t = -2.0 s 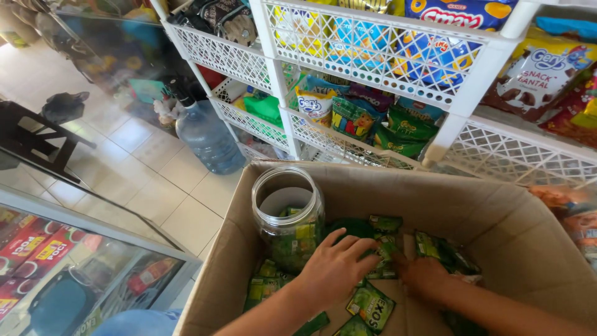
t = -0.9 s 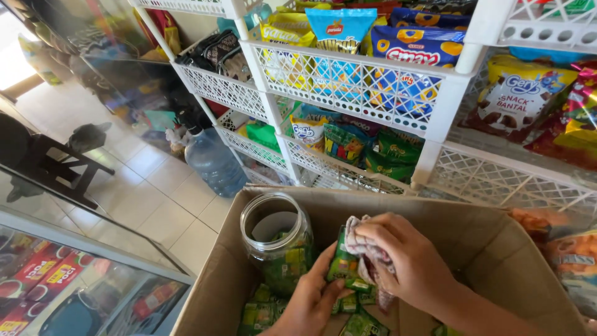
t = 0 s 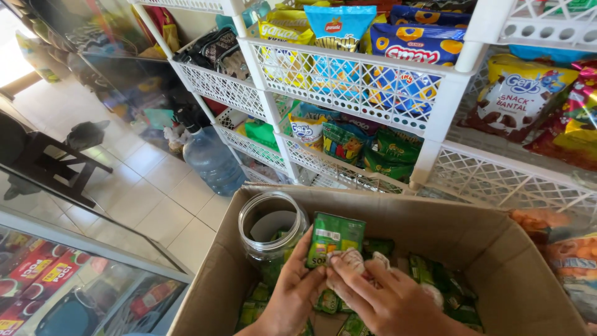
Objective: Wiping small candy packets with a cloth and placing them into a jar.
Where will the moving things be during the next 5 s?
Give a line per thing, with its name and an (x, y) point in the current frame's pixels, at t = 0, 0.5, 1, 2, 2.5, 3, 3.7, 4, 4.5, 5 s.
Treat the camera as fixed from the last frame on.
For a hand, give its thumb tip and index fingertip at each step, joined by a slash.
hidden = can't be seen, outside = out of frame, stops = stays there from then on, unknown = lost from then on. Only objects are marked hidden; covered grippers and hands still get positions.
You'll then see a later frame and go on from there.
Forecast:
red and white checked cloth: (354, 264) (370, 239) (365, 249) (391, 228) (370, 245) (374, 243) (379, 241) (376, 245) (376, 237) (392, 250)
green Hexos candy packet: (336, 243) (331, 237) (337, 255) (347, 263) (345, 263) (342, 260) (343, 264) (342, 261) (326, 247) (334, 258)
left hand: (326, 272)/(319, 230) (320, 263)/(309, 220) (310, 244)/(334, 237) (339, 286)/(341, 233) (345, 289)/(351, 240) (337, 287)/(337, 247) (339, 294)/(343, 240) (339, 290)/(335, 241) (297, 236)/(326, 226) (301, 239)/(331, 227)
right hand: (357, 297)/(336, 272) (374, 252)/(353, 226) (366, 262)/(357, 242) (390, 261)/(359, 224) (374, 267)/(359, 236) unknown

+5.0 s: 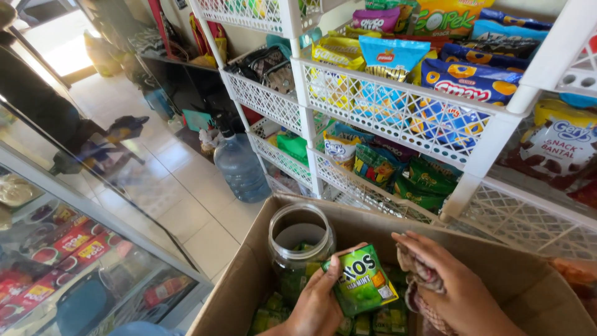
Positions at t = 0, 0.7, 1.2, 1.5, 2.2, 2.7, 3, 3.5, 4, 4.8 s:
red and white checked cloth: (420, 280) (402, 277) (372, 313) (393, 286) (377, 286) (413, 277) (410, 303) (386, 279) (388, 291) (385, 307)
green Hexos candy packet: (362, 279) (363, 284) (362, 277) (367, 295) (355, 275) (360, 274) (372, 291) (360, 289) (336, 244) (308, 229)
left hand: (331, 255)/(361, 247) (338, 257)/(359, 264) (346, 266)/(364, 248) (356, 273)/(376, 256) (333, 256)/(363, 242) (327, 257)/(356, 243) (346, 266)/(362, 254) (346, 267)/(372, 261) (316, 236)/(337, 223) (304, 220)/(304, 216)
right hand: (419, 287)/(401, 237) (398, 298)/(386, 279) (386, 327)/(362, 303) (394, 313)/(375, 267) (377, 314)/(362, 283) (410, 284)/(393, 248) (387, 309)/(382, 284) (391, 318)/(373, 297) (392, 315)/(374, 291) (397, 326)/(370, 293)

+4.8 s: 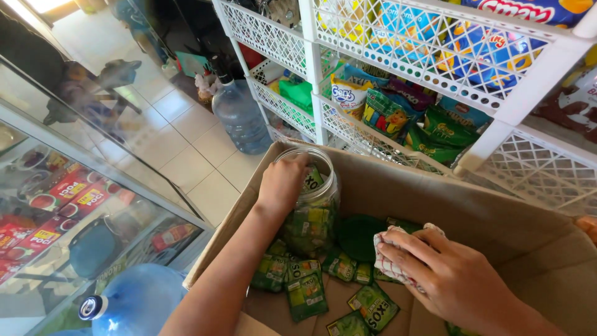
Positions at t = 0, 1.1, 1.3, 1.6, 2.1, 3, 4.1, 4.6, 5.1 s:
red and white checked cloth: (394, 259) (547, 309) (569, 318) (553, 317) (536, 301) (396, 231) (390, 222) (372, 232) (408, 238)
green Hexos candy packet: hidden (453, 256) (453, 256) (453, 256) (450, 256) (360, 243) (362, 247) (355, 246) (380, 241)
left hand: (307, 169)/(308, 165) (380, 276)/(400, 263) (370, 284)/(390, 274) (364, 285)/(383, 275) (372, 286)/(388, 270) (377, 223)/(390, 209) (329, 213)/(365, 191) (325, 214)/(360, 200) (355, 217)/(360, 191)
right hand: (405, 279)/(379, 245) (449, 285)/(440, 267) (466, 299)/(463, 289) (463, 294)/(462, 283) (457, 289)/(452, 267) (388, 236)/(394, 190) (378, 244)/(373, 225) (368, 274)/(358, 229) (401, 258)/(382, 227)

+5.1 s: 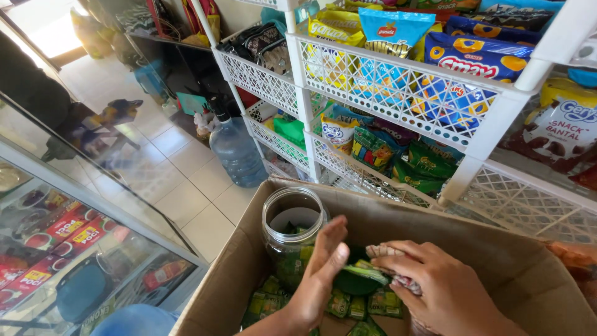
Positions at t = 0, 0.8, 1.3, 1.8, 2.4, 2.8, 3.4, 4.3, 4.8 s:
red and white checked cloth: (396, 269) (412, 290) (357, 275) (365, 275) (356, 303) (352, 294) (379, 282) (417, 249) (362, 289)
green Hexos candy packet: (368, 272) (367, 295) (350, 291) (345, 271) (361, 267) (363, 267) (348, 274) (371, 276) (367, 261)
left hand: (346, 250)/(350, 225) (360, 266)/(367, 268) (329, 255)/(360, 230) (309, 242)/(348, 218) (322, 247)/(359, 228) (328, 251)/(361, 231) (318, 243)/(355, 224) (353, 251)/(379, 244) (338, 259)/(360, 239)
right hand: (392, 289)/(372, 259) (390, 286)/(383, 272) (375, 293)/(366, 267) (370, 294)/(358, 271) (356, 322)/(349, 308) (355, 311)/(345, 293) (386, 298)/(376, 273) (413, 259)/(407, 232) (377, 286)/(369, 263)

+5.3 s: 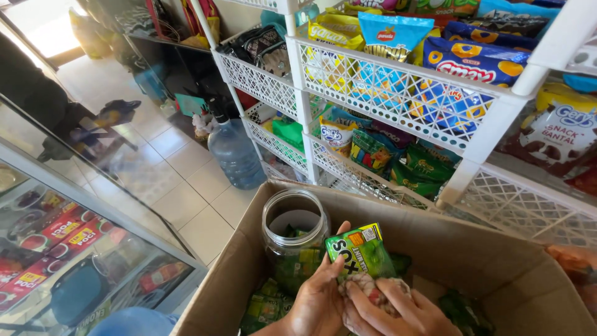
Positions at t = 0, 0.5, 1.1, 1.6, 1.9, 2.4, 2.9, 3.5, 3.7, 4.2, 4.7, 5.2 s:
red and white checked cloth: (371, 294) (381, 282) (402, 254) (383, 278) (398, 254) (396, 266) (394, 287) outside outside (420, 321) (404, 253) (365, 270)
green Hexos candy packet: (360, 256) (362, 260) (355, 254) (369, 282) (357, 254) (306, 214) (314, 229) stops
green Hexos candy packet: hidden hidden (398, 310) (398, 310) (398, 310) (398, 310) (398, 310) (398, 310) (398, 310) (388, 301) (388, 289) (373, 295)
left hand: (336, 256)/(349, 228) (349, 262)/(363, 238) (340, 251)/(351, 229) (345, 263)/(367, 250) (323, 239)/(340, 222) (297, 213)/(294, 196) (316, 230)/(325, 203) (362, 314)/(385, 300) (363, 312)/(383, 301) (366, 304)/(387, 281) (370, 285)/(385, 290) (335, 263)/(367, 247)
right hand: (358, 314)/(354, 291) (381, 299)/(372, 285) (400, 279)/(387, 262) (387, 296)/(374, 266) (397, 283)/(386, 261) (406, 286)/(382, 252) (411, 298)/(389, 276) outside/(384, 312) (396, 331)/(384, 302) (398, 305)/(396, 297) (392, 278)/(387, 246) (375, 294)/(359, 263)

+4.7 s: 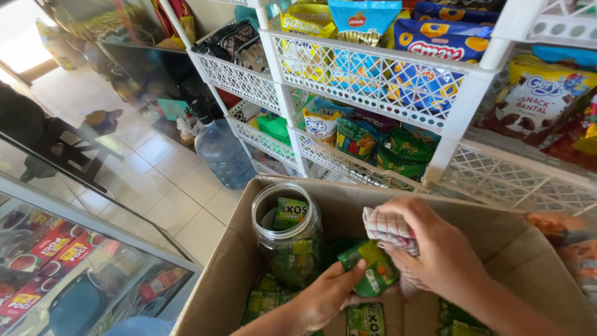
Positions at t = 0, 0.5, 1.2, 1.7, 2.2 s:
red and white checked cloth: (392, 235) (355, 255) (364, 252) (353, 277) (355, 277)
green Hexos candy packet: (370, 268) (346, 271) (329, 243) (327, 240) (353, 245)
left hand: (363, 271)/(379, 275) (326, 252)/(357, 234) (305, 239)/(344, 224) (309, 243)/(346, 223) (321, 259)/(378, 253)
right hand: (382, 261)/(375, 230) (366, 278)/(349, 249) (373, 277)/(351, 249) (363, 288)/(347, 269) (360, 288)/(351, 267)

